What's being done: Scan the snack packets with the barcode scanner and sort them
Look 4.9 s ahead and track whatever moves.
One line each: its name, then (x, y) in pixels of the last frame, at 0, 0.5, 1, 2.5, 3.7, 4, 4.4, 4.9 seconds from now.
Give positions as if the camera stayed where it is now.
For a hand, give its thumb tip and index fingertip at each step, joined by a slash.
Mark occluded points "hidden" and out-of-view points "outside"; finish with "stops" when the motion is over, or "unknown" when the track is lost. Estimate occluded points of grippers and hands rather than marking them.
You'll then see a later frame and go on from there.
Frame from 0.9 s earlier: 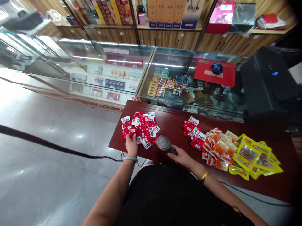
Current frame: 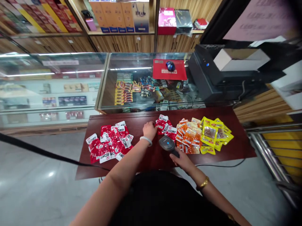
handheld barcode scanner: (168, 144) (168, 145) (145, 146) hidden (142, 143) (148, 143) (171, 145) (177, 145)
red snack packet: (160, 126) (157, 125) (135, 134) hidden hidden hidden hidden hidden
red snack packet: hidden hidden (157, 129) (162, 123) (104, 138) hidden hidden hidden
left hand: (158, 126)/(153, 124) (156, 127)/(154, 125) (134, 136)/(133, 136) (160, 127)/(155, 122) (113, 138)/(102, 135) (127, 133)/(120, 127) (167, 131)/(165, 133) (170, 132)/(166, 129)
right hand: (169, 154)/(168, 149) (170, 154)/(169, 148) (148, 155)/(147, 149) unknown

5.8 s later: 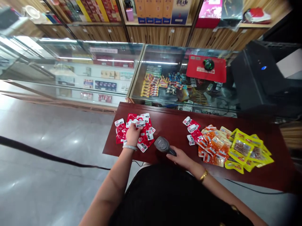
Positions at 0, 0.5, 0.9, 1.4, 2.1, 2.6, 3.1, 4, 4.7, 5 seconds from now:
handheld barcode scanner: (163, 146) (170, 143) (196, 146) (207, 146) (172, 141) (169, 141) (198, 142) (174, 136) (169, 140) (189, 146)
red snack packet: hidden hidden (197, 133) (196, 132) (155, 130) hidden hidden hidden hidden hidden
red snack packet: (190, 123) (190, 123) (190, 123) (190, 123) (190, 123) (190, 123) (193, 125) (161, 132) hidden hidden
left hand: (143, 128)/(137, 127) (154, 127)/(150, 123) (189, 133)/(189, 127) (195, 133)/(193, 126) (156, 131)/(151, 128) (149, 128)/(143, 122) (192, 126)/(196, 117) (162, 135)/(158, 130) (147, 127)/(139, 119) (178, 134)/(177, 126)
right hand: (167, 156)/(166, 149) (173, 154)/(172, 147) (197, 156)/(195, 151) (208, 155)/(205, 153) (175, 151)/(173, 145) (173, 151)/(172, 145) (199, 151)/(196, 148) (176, 145)/(174, 141) (172, 150)/(171, 145) (191, 156)/(189, 151)

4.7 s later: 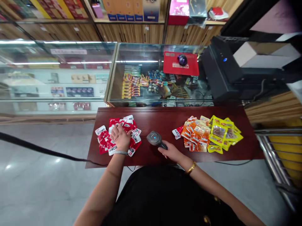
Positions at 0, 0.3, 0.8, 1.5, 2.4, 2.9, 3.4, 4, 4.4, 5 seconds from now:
handheld barcode scanner: (155, 139) (175, 141) (189, 140) (161, 136) (173, 140) (209, 144) (203, 135) (171, 125) (176, 124) (200, 133)
red snack packet: (178, 132) (178, 132) (178, 129) (147, 132) hidden hidden hidden hidden hidden hidden
orange snack packet: hidden hidden hidden hidden hidden (192, 125) (189, 125) (157, 117) (155, 113) (155, 113)
left hand: (132, 130)/(122, 123) (164, 131)/(161, 124) (175, 135)/(172, 129) (148, 138)/(141, 133) (153, 133)/(152, 125) (198, 135)/(195, 129) (185, 130)/(182, 127) (155, 122)/(151, 121) (151, 118)/(143, 114) (190, 123)/(188, 122)
right hand: (159, 149)/(158, 144) (177, 150)/(175, 146) (191, 149)/(189, 147) (164, 145)/(163, 141) (176, 149)/(174, 146) (211, 152)/(206, 148) (206, 143)/(201, 140) (173, 132)/(172, 133) (178, 132)/(178, 133) (202, 140)/(198, 141)

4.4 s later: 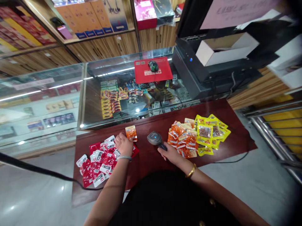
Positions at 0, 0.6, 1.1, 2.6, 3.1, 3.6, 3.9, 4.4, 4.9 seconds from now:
handheld barcode scanner: (156, 140) (182, 144) (152, 144) (149, 146) (155, 144) (168, 142) (178, 140) (175, 143) (145, 152)
orange snack packet: hidden (174, 131) (145, 137) (132, 141) stops
orange snack packet: hidden hidden (172, 136) (172, 136) (172, 136) (172, 136) (172, 136) (167, 136) (140, 146)
left hand: (133, 136)/(123, 134) (174, 132)/(172, 130) (145, 145)/(141, 142) unknown
right hand: (158, 149)/(160, 149) (183, 154)/(182, 153) (155, 154)/(155, 151) (151, 156)/(155, 156) (157, 153)/(160, 154) (169, 152)/(170, 151) (181, 150)/(179, 147) (177, 153)/(176, 152) (149, 161)/(149, 157)

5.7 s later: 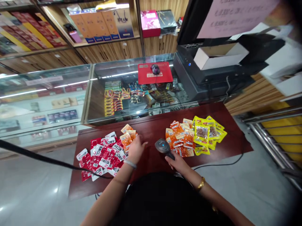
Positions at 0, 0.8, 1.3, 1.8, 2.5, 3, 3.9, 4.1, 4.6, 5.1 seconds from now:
handheld barcode scanner: (163, 148) (187, 143) (164, 147) (147, 152) (174, 151) (160, 151) (162, 152) (168, 152) (164, 150) (146, 152)
orange snack packet: hidden (177, 129) (150, 139) (125, 146) (124, 143) (124, 143) hidden hidden hidden hidden
orange snack packet: hidden hidden hidden hidden (170, 134) (156, 139) (128, 141) (128, 141) (128, 141) hidden
orange snack packet: hidden hidden hidden hidden hidden (169, 135) (169, 135) (168, 134) (159, 137) (138, 143)
left hand: (146, 143)/(141, 139) (176, 134)/(174, 123) (147, 138)/(146, 139) (119, 149)/(113, 148) (168, 135)/(166, 134) (150, 138)/(150, 139) (148, 138)/(147, 133) (164, 131)/(164, 128) (154, 134)/(155, 136) (132, 142)/(134, 142)
right hand: (165, 157)/(166, 156) (188, 151)/(186, 151) (166, 156)/(166, 153) (150, 162)/(150, 157) (175, 160)/(175, 159) (163, 160)/(162, 154) (164, 161)/(163, 157) (170, 162)/(169, 159) (167, 160)/(166, 154) (150, 161)/(149, 155)

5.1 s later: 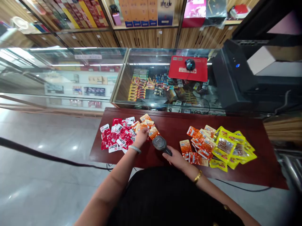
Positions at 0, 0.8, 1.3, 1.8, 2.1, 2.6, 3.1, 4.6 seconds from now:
handheld barcode scanner: (160, 144) (185, 153) (182, 154) (162, 148) (167, 147) (187, 150) (188, 150) (177, 151)
orange snack packet: (153, 133) (142, 128) (142, 128) hidden hidden hidden hidden hidden
orange snack packet: (185, 148) (185, 144) (176, 142) (150, 133) (142, 127) (142, 127) (142, 127) hidden
orange snack packet: (193, 132) (193, 132) (193, 132) (193, 132) (193, 132) (193, 131) (180, 131) (145, 128)
left hand: (148, 131)/(150, 132) (180, 141)/(180, 138) (172, 137)/(172, 138) (145, 131)/(145, 132) (134, 125)/(132, 124) (189, 131)/(192, 124) (177, 134)/(175, 130) (153, 145)/(153, 138)
right hand: (163, 154)/(162, 148) (185, 163)/(184, 160) (183, 164)/(181, 157) (165, 159)/(164, 152) (169, 157)/(168, 152) (187, 160)/(185, 156) (189, 159)/(187, 155) (178, 161)/(178, 158)

